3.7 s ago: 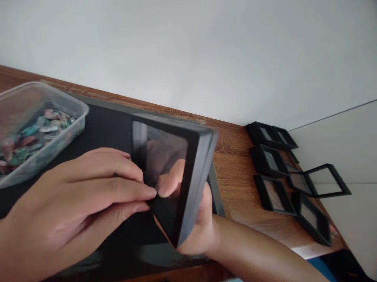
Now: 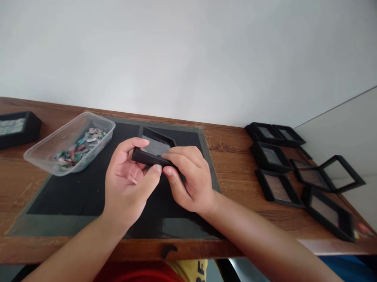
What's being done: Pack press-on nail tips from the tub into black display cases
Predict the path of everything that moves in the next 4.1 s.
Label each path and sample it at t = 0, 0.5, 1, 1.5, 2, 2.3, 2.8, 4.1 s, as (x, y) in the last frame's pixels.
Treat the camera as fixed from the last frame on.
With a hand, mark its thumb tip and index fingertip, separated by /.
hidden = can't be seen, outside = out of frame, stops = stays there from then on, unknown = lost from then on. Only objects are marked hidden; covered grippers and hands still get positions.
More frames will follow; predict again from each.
black hinged display case: (157, 150) (154, 157) (162, 151) (164, 158) (163, 156) (174, 146) (172, 147) (176, 150)
left hand: (161, 166)/(147, 146) (158, 161)/(148, 137) (168, 160)/(166, 178) (174, 169)/(162, 192) (156, 166)/(160, 183) (161, 154)/(150, 177) (168, 162)/(148, 151) (124, 163)/(122, 157)
right hand: (164, 167)/(161, 163) (160, 164)/(162, 172) (169, 173)/(172, 176) (176, 176)/(168, 171) (190, 150)/(181, 141) (198, 135)/(188, 126) (191, 140)/(178, 133) (183, 140)/(174, 133)

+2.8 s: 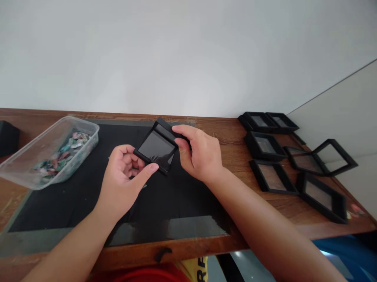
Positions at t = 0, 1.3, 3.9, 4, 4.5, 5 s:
black hinged display case: (159, 146) (165, 147) (159, 140) (159, 140) (157, 136) (157, 136)
short silvery nail tip: (111, 157) (111, 157) (119, 157) (120, 156) (146, 160) (148, 164)
left hand: (155, 162)/(135, 152) (109, 167)/(109, 161) (112, 157)/(114, 164) (113, 154)/(115, 162) (137, 157)/(144, 157) (140, 162)/(146, 154)
right hand: (176, 136)/(163, 130) (171, 136)/(162, 130) (172, 129)/(171, 131) (171, 130)/(170, 132) (149, 170)/(148, 160) (148, 166)/(148, 162)

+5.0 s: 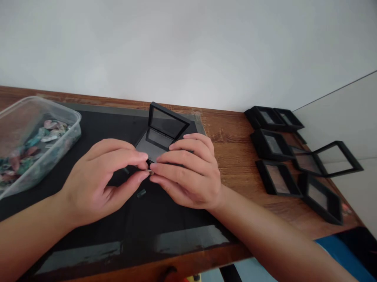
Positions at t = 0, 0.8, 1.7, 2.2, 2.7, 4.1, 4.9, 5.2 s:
short silvery nail tip: (150, 172) (153, 176) (151, 163) (152, 165) (156, 150) (153, 152) (152, 150) (152, 148)
light pink pointed nail tip: (133, 163) (133, 163) (133, 163) (133, 163) (133, 163) (133, 163) (132, 153) (138, 152)
left hand: (138, 166)/(147, 157) (144, 173)/(149, 158) (147, 163)/(147, 144) (143, 154)/(147, 143) (137, 153)/(138, 149) (138, 165)/(135, 153) (129, 152)/(126, 155) (133, 148)/(131, 151)
right hand: (150, 174)/(150, 168) (163, 169)/(155, 172) (150, 172)/(151, 165) (151, 163)/(150, 164) (161, 148)/(154, 150) (153, 158)/(154, 153) (153, 153)/(152, 147) (154, 148)/(153, 141)

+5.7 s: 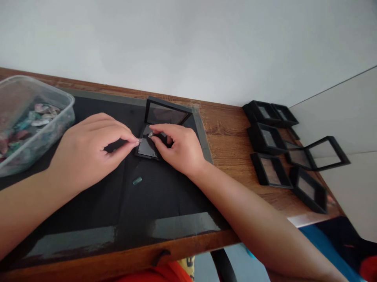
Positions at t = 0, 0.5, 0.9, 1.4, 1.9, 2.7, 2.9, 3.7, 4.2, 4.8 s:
light pink pointed nail tip: (140, 140) (141, 141) (141, 143) (142, 147) (160, 132) (158, 137) stops
small teal nail tip: (121, 152) (121, 152) (121, 152) (121, 152) (121, 152) hidden hidden (145, 151) (148, 150) (149, 153)
left hand: (135, 135)/(133, 144) (129, 140)/(136, 141) (131, 149)/(143, 152) (131, 150)/(139, 158) (119, 127)/(116, 127) (120, 149)/(112, 152) (121, 148)/(115, 152) (140, 148)/(144, 154) (143, 152)/(144, 153) (144, 150)/(151, 155)
right hand: (154, 136)/(147, 127) (139, 152)/(139, 141) (125, 164)/(133, 145) (135, 154)/(133, 143) (153, 136)/(154, 125) (153, 143)/(155, 131) (152, 144)/(156, 131) (143, 156)/(144, 152) (148, 150)/(144, 150) (148, 154)/(147, 152)

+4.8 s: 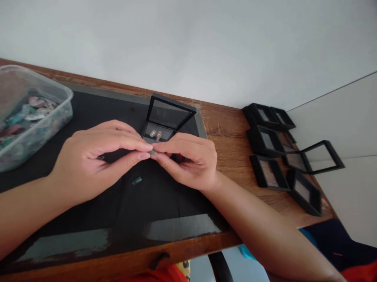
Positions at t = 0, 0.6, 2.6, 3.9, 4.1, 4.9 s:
small teal nail tip: (152, 152) hidden (166, 142) (167, 140) stops
long dark mauve nail tip: hidden hidden (110, 157) (137, 149) (137, 145) (154, 145)
left hand: (146, 149)/(153, 154) (142, 150)/(151, 159) (106, 158)/(94, 161) (130, 149)/(130, 151) (132, 146)/(131, 146) (142, 150)/(148, 149)
right hand: (149, 154)/(148, 151) (145, 159)/(148, 148) (164, 141)/(171, 146) (176, 143)/(167, 145) (178, 140)/(166, 146) (161, 146)/(155, 148)

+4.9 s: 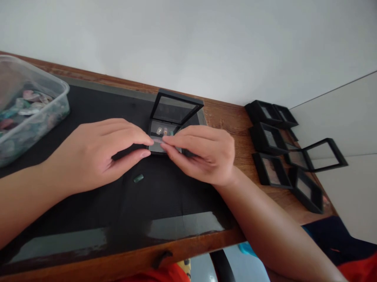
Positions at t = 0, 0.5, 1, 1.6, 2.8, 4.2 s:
long dark mauve nail tip: (157, 142) (178, 137) (177, 136) (175, 136) (177, 135) hidden
left hand: (144, 147)/(151, 146) (143, 152)/(145, 150) (146, 161)/(146, 159) (143, 170)/(140, 173) (145, 169)/(142, 170) (144, 156)/(140, 159)
right hand: (164, 143)/(158, 145) (185, 137)/(183, 143) (179, 139)/(178, 142) (175, 142)/(176, 138) (180, 139)/(173, 130) (177, 136)/(165, 135)

